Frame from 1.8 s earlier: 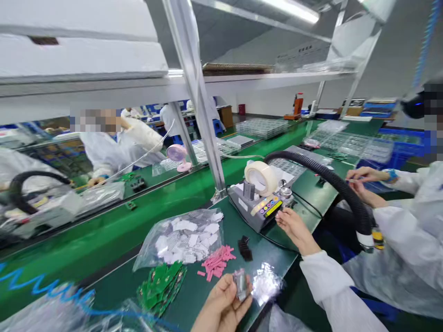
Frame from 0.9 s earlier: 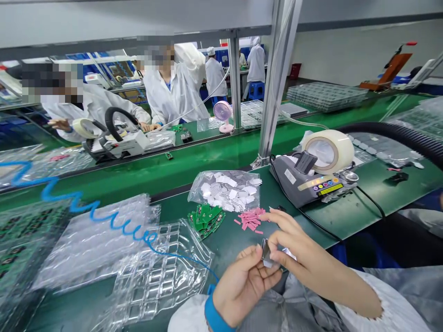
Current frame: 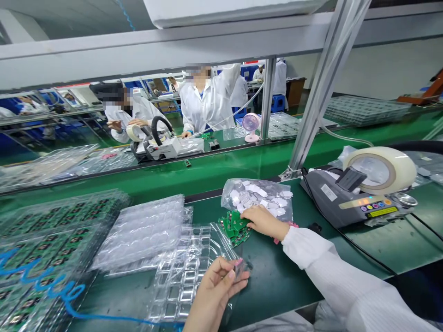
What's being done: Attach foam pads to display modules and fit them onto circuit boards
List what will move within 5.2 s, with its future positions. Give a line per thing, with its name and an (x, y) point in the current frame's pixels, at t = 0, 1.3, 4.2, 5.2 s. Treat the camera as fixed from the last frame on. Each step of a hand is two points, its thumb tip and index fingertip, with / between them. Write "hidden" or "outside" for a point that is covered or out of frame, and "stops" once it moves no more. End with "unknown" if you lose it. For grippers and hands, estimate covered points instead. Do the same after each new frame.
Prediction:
green circuit board: (237, 222) (293, 278) (200, 182) (200, 182)
left hand: (236, 266)/(231, 275) (305, 283)/(269, 233) (209, 311)/(213, 305) unknown
right hand: (247, 225)/(242, 221) (328, 288)/(313, 279) (270, 319)/(258, 316) (318, 236)/(321, 231)

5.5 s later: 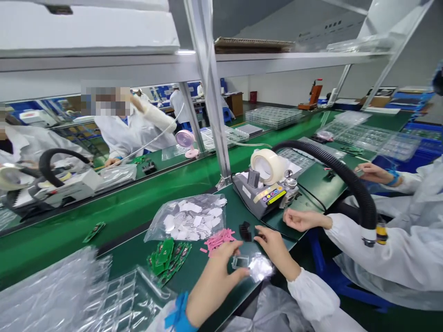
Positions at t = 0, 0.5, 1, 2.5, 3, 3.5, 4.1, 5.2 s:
clear plastic display frame: (240, 262) (355, 259) hidden hidden hidden hidden outside outside
dark LCD glass panel: hidden hidden hidden (281, 298) (237, 297) (232, 295) (203, 301) (213, 292)
left hand: (246, 271)/(243, 245) (368, 273)/(352, 260) (397, 268)/(377, 255) unknown
right hand: (253, 235)/(254, 231) (360, 254)/(355, 253) (377, 269)/(376, 265) (286, 298)/(281, 294) (244, 295)/(241, 289) (239, 297)/(235, 292) (203, 306)/(208, 302) (223, 281)/(224, 295)

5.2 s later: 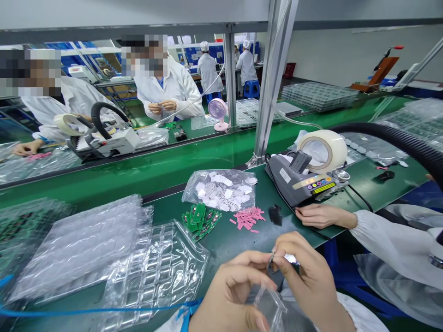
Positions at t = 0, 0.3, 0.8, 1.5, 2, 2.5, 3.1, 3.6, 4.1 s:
clear plastic display frame: (269, 306) (269, 297) (273, 293) (280, 300) (283, 306) (271, 286) (277, 285) (260, 291) (280, 310)
dark LCD glass panel: (271, 262) (269, 260) (275, 257) (279, 261) (280, 261) (276, 257) (285, 264) (282, 269) (281, 269)
left hand: outside/(279, 291) (266, 313)/(273, 280) (268, 300)/(278, 277) (280, 323)/(289, 290) outside/(290, 292) (266, 291)/(278, 275) (274, 290)/(282, 275) (250, 283)/(275, 283) outside/(289, 299)
right hand: (277, 254)/(278, 267) (275, 258)/(275, 268) (286, 256)/(274, 248) (286, 252)/(285, 261) (287, 255)/(285, 266) (293, 266)/(291, 276) (278, 271)/(272, 250) (302, 294)/(286, 253) (288, 260)/(290, 265)

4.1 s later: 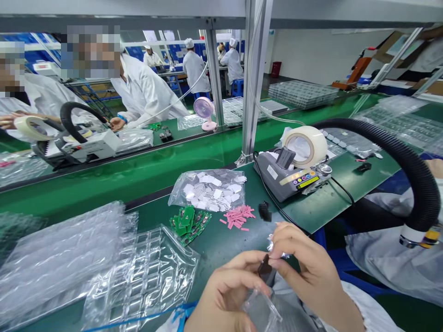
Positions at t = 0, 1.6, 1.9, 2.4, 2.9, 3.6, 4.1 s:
clear plastic display frame: (263, 309) (270, 297) (228, 270) (247, 286) (244, 273) (233, 248) (218, 262)
dark LCD glass panel: (265, 267) (269, 261) (247, 251) (256, 261) (244, 270) (233, 247) (218, 261)
left hand: outside/(272, 297) (258, 307)/(268, 286) (220, 262)/(241, 265) (239, 282)/(257, 276) (242, 284)/(245, 255) (237, 254)/(227, 246) (208, 255)/(222, 248)
right hand: (272, 257)/(275, 262) (278, 260)/(278, 271) (275, 245)/(279, 257) (255, 281)/(246, 256) (278, 262)/(279, 246) (237, 261)/(244, 247) (254, 216)/(255, 217)

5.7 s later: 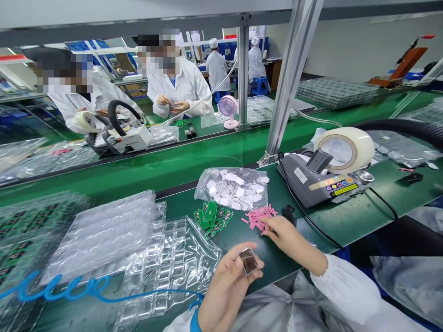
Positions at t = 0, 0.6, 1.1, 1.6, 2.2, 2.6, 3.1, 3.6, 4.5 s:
clear plastic display frame: (248, 261) (259, 264) (261, 267) (253, 265) (245, 263) (272, 266) (269, 273) (267, 252) (289, 269)
dark LCD glass panel: (248, 261) (259, 264) (260, 267) (253, 266) (245, 264) (272, 267) (269, 274) (267, 252) (289, 270)
pink foam strip: (262, 224) (258, 251) (257, 255) (251, 253) (240, 253) (267, 255) (264, 260) (264, 243) (285, 257)
white backing pad: hidden hidden hidden hidden (269, 180) (285, 266) (281, 269) (282, 246) (310, 234)
thin protective film: hidden hidden hidden hidden hidden hidden (291, 252) (322, 265) hidden
left hand: (241, 255)/(254, 247) (253, 257)/(268, 252) (257, 260)/(272, 256) (245, 257)/(259, 252) (235, 258)/(250, 251) (262, 264)/(278, 255) (259, 270)/(270, 262) (261, 246)/(273, 244) (280, 261)/(301, 261)
right hand: (264, 229)/(257, 227) (267, 246)/(266, 258) (266, 247)/(265, 259) (266, 218)/(266, 226) (269, 179)/(268, 180) (278, 258)/(274, 255) (273, 254)/(267, 252) (309, 254)/(305, 261) (317, 233)/(297, 229)

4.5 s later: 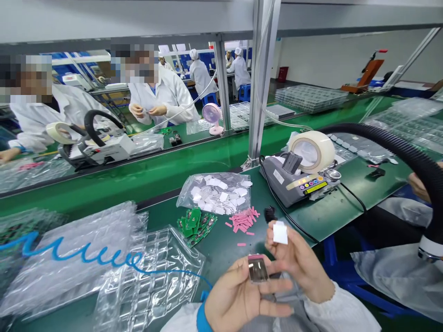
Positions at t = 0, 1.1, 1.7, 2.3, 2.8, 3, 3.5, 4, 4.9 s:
clear plastic display frame: (258, 269) (247, 285) (251, 280) (259, 282) (268, 283) (269, 278) (265, 288) (282, 294) (283, 258)
dark LCD glass panel: (258, 270) hidden hidden hidden hidden hidden hidden hidden (283, 257)
white backing pad: (280, 233) (247, 284) (252, 279) (259, 281) (269, 281) (269, 276) (265, 286) (282, 295) (283, 267)
left hand: (249, 262)/(269, 260) (241, 266)/(260, 281) (248, 269)/(264, 266) (259, 272)/(269, 280) (267, 280)/(278, 273) (262, 270)/(278, 274) (261, 276)/(273, 290) (274, 277)/(293, 280) (279, 250)/(280, 249)
right hand: (286, 232)/(271, 229) (253, 308)/(249, 295) (258, 292)/(251, 287) (266, 302)/(258, 288) (280, 298)/(270, 292) (282, 294)/(268, 287) (272, 295)/(261, 297) (304, 308)/(273, 279) (319, 207)/(317, 213)

